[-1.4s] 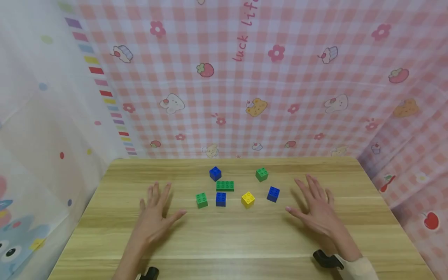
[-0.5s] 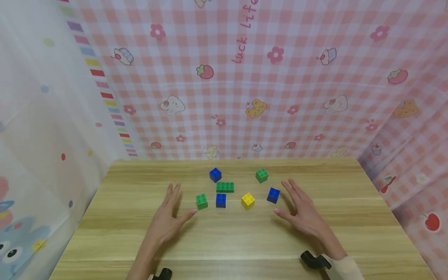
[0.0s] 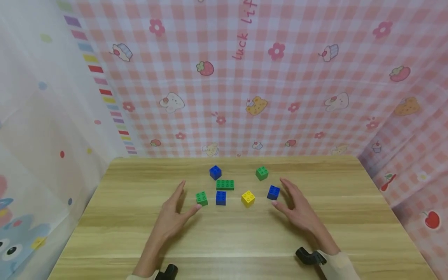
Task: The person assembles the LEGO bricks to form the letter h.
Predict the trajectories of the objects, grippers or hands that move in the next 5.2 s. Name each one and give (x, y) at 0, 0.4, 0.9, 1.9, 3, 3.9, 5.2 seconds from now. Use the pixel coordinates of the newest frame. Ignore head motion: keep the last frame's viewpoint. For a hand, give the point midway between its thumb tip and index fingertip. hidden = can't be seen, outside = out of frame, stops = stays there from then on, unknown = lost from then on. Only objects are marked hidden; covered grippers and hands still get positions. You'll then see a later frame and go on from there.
small green square brick: (202, 198) (202, 198) (202, 198) (201, 198) (205, 204) (216, 211) (231, 215)
blue square brick: (273, 193) (273, 193) (273, 193) (273, 193) (272, 199) (268, 201) (258, 202)
left hand: (192, 189) (196, 187) (201, 191) (203, 195) (206, 202) (216, 207) (231, 212)
right hand: (273, 187) (272, 186) (270, 187) (269, 189) (269, 194) (264, 196) (254, 198)

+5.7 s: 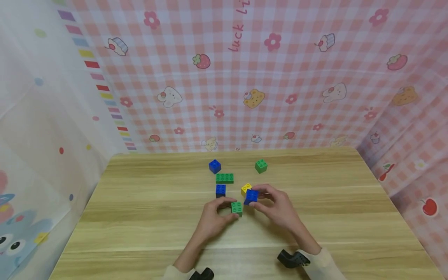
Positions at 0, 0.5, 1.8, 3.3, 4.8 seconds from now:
small green square brick: (237, 208) (238, 208) (242, 215) stops
blue square brick: (251, 197) (247, 199) (241, 204) stops
right hand: (249, 194) (245, 196) (239, 200) (239, 201) (244, 197)

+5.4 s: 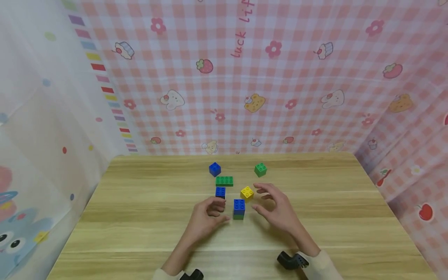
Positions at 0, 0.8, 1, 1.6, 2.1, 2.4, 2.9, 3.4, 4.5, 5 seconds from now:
blue square brick: (221, 192) (221, 192) (221, 192) (220, 192) (219, 194) (219, 195) (218, 200) (218, 205) (223, 214) (226, 219)
yellow square brick: (246, 194) (246, 194) (246, 194) (246, 194) (248, 197) (249, 200) (251, 201) (253, 205) (259, 210) (256, 213)
left hand: (227, 206) (216, 196) (216, 193) (220, 190) (219, 193) (219, 194) (218, 198) (219, 203) (223, 213) (225, 218)
right hand: (251, 193) (249, 192) (248, 191) (244, 191) (246, 196) (247, 199) (247, 199) (250, 202) (255, 206) (253, 209)

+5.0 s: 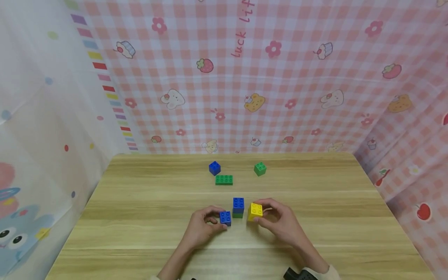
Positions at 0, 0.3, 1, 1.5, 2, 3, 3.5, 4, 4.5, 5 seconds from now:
blue square brick: (225, 218) (227, 220) (232, 225) (232, 226) (233, 229) (236, 234) hidden hidden hidden hidden
yellow square brick: (255, 212) (253, 212) (246, 219) (241, 223) stops
left hand: (225, 216) (226, 218) (232, 223) (234, 224) stops
right hand: (252, 208) (250, 209) (242, 215) (237, 220) stops

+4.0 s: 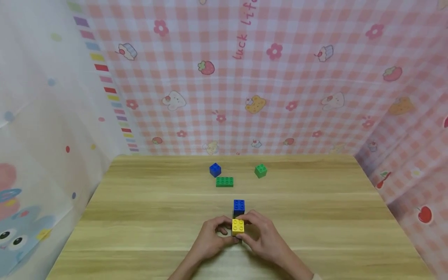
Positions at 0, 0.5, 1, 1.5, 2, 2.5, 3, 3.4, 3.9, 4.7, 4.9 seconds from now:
blue square brick: hidden hidden hidden (238, 237) (237, 237) (232, 235) (228, 231) (226, 227) (225, 222) (225, 217) (225, 217)
yellow square brick: (238, 227) (238, 226) (238, 226) (238, 226) (236, 227) (231, 224) (226, 221) (225, 217) (223, 212) (224, 207) (223, 207)
left hand: (237, 228) (237, 228) (237, 228) (237, 228) (235, 228) (230, 227) (226, 222) (225, 220) (223, 215) (223, 210) (223, 210)
right hand: (234, 224) (234, 224) (235, 222) (239, 219) (241, 214) (245, 207) (248, 199) (249, 194) (248, 189) (243, 183) (242, 182)

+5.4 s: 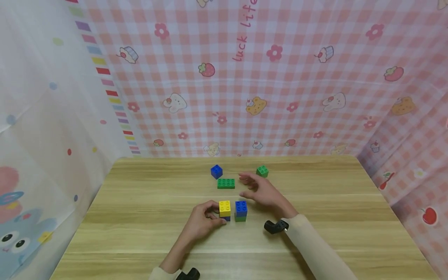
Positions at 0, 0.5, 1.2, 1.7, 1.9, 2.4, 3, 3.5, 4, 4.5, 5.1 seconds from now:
long green brick: (226, 184) (226, 184) (226, 184) (227, 184) (227, 184) (231, 184) (236, 185) (240, 186) (242, 188) (241, 190) (238, 192)
left hand: (223, 212) (224, 212) (224, 212) (224, 213) (224, 212) (223, 212) (223, 212) (223, 212) (224, 212) (222, 205) (222, 199)
right hand: (238, 181) (234, 180) (229, 182) (229, 182) (229, 182) (232, 182) (237, 183) (241, 184) (243, 186) (243, 188) (239, 191)

